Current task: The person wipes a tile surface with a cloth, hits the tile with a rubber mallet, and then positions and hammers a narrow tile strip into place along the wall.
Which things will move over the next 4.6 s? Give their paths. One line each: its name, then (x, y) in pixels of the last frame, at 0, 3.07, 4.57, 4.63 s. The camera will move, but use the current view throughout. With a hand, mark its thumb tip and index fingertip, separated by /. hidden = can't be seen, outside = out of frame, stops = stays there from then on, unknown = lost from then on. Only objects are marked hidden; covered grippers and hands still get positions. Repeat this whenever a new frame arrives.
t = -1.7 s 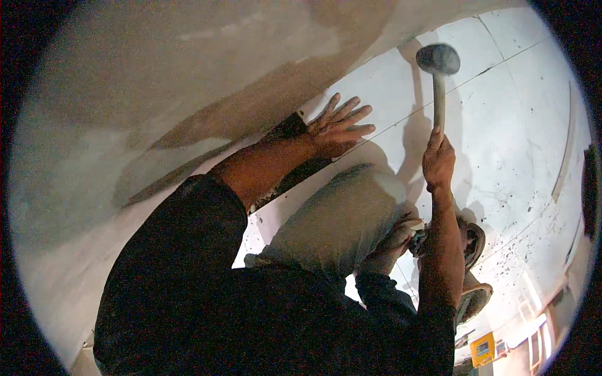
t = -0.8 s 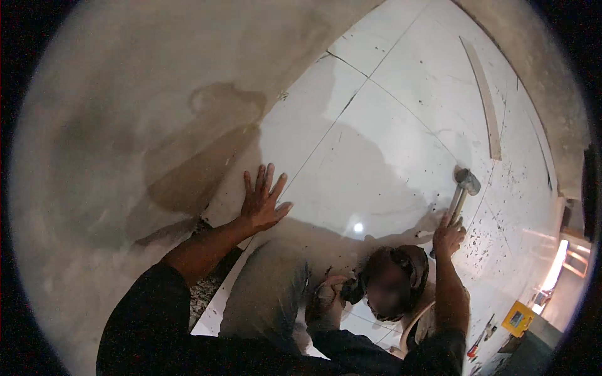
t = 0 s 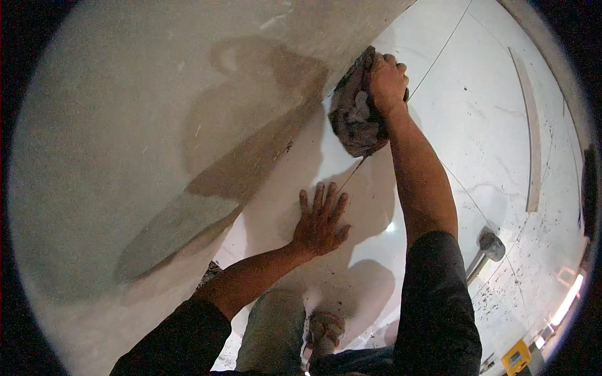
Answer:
dark brown cloth: (362, 105) (358, 146) (238, 299) (250, 293)
right hand: (380, 71)/(381, 61) (341, 129)/(349, 102) (227, 293)/(222, 276) (234, 285)/(238, 267)

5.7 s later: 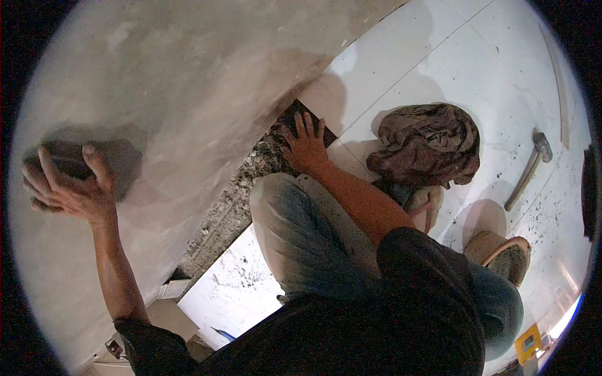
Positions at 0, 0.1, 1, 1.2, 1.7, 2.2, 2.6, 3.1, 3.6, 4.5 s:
dark brown cloth: (425, 147) (425, 147) (437, 154) (455, 138) (423, 99) (456, 35) (355, 231) (405, 195) stops
left hand: (89, 141)/(43, 143) (89, 142)/(41, 145) (89, 142)/(50, 142) (88, 160)/(50, 160) (95, 195)/(69, 197) (99, 169)/(65, 152) (324, 180)/(321, 146) (381, 145)/(372, 120) (386, 143)/(371, 116) (338, 166)/(317, 160)
right hand: (280, 149)/(282, 130) (279, 151)/(283, 137) (417, 168)/(408, 132) (455, 127)/(444, 100) (411, 99)/(407, 74) (440, 20)/(453, 10) (345, 228)/(335, 212) (448, 61)/(467, 54) (446, 24)/(465, 23) (409, 94)/(415, 69)

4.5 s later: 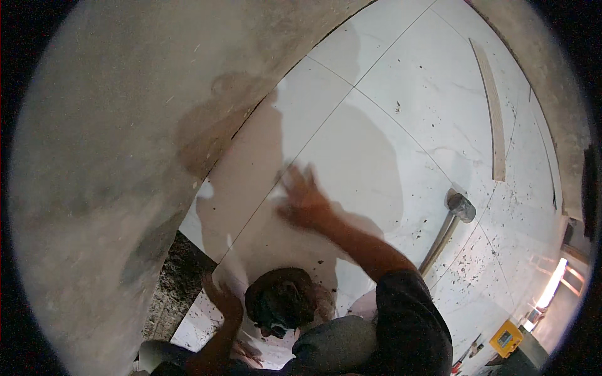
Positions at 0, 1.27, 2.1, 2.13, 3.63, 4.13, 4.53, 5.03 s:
rubber mallet with wooden handle: (447, 230) (429, 121) (393, 99) (394, 101) (398, 117) (376, 80) (381, 57) (377, 58)
left hand: (229, 280)/(212, 274) (351, 85)/(330, 55) (349, 105)/(356, 91) (348, 105)/(356, 92) (328, 79)/(309, 57) (335, 100)/(342, 81) stops
right hand: (278, 206)/(284, 173) (422, 140)/(413, 155) (388, 115)/(384, 135) (388, 118)/(385, 137) (389, 135)/(386, 151) (373, 94)/(377, 113) (380, 74)/(381, 93) (379, 70)/(380, 89)

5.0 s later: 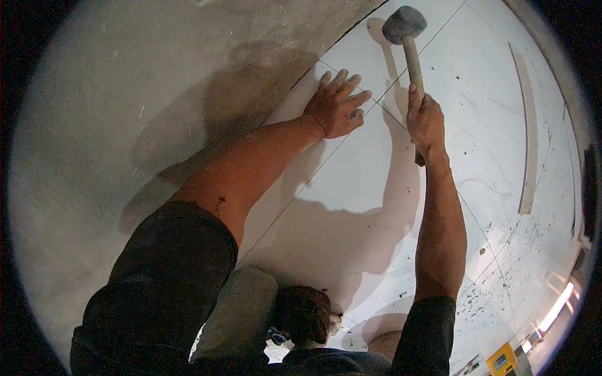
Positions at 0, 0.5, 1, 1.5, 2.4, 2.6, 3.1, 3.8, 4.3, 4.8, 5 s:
rubber mallet with wooden handle: (414, 70) (422, 86) (436, 74) (433, 93) (453, 128) (451, 129) (457, 131) (455, 129) (454, 129) (456, 130) (458, 132)
left hand: (359, 114)/(369, 94) (358, 113)/(370, 91) (362, 120)/(380, 101) (363, 127)/(377, 103) (386, 153)/(382, 116) (381, 147)/(373, 112) (372, 119)/(368, 87) (358, 97)/(332, 63) (383, 149)/(373, 110) (374, 174)/(368, 137) (334, 209)/(328, 178)
right hand: (414, 87)/(414, 107) (413, 107)/(415, 116) (426, 99)/(420, 109) (430, 114)/(418, 133) (439, 144)/(425, 153) (439, 145)/(424, 153) (440, 148)/(425, 156) (440, 147)/(425, 155) (436, 146)/(424, 154) (439, 146)/(426, 156) (441, 148)/(428, 157)

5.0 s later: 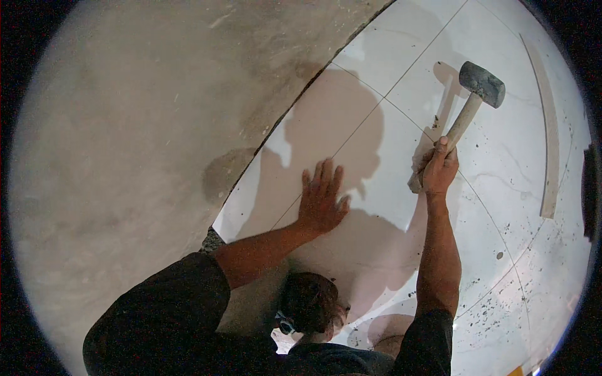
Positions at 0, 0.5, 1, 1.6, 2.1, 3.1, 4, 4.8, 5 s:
rubber mallet with wooden handle: (463, 120) (455, 124) (387, 194) (348, 242) (250, 253) (231, 253) (245, 243) (243, 249) (245, 243)
left hand: (347, 200)/(340, 170) (335, 214)/(324, 186) (298, 271)/(288, 254) (277, 274)/(258, 257) (249, 247)/(229, 229) (249, 256)/(234, 231) (234, 242)/(228, 223) (228, 241)/(225, 224) (229, 240)/(225, 222)
right hand: (446, 136)/(435, 148) (438, 141)/(432, 152) (379, 212)/(381, 217) (340, 256)/(350, 256) (268, 267)/(280, 260) (251, 266)/(260, 259) (265, 261)/(271, 255) (257, 261)/(273, 258) (260, 257)/(278, 251)

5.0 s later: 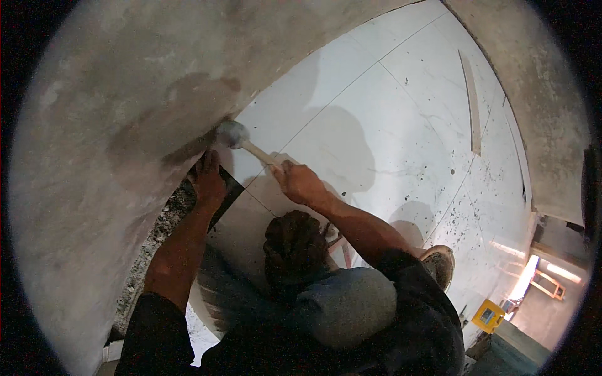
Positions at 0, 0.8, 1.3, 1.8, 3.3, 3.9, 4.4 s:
rubber mallet with wooden handle: (262, 156) (441, 158) stops
left hand: (214, 176)/(212, 154) (334, 137)/(327, 110) (327, 144)/(322, 119) (326, 145)/(321, 121) (325, 143)/(323, 119) (323, 141)/(323, 116) (321, 140)/(320, 115)
right hand: (276, 172)/(288, 170) (410, 139)/(420, 135) (327, 47)/(339, 37) (328, 44)/(343, 36) (364, 80)/(371, 70) (388, 90)/(399, 79) unknown

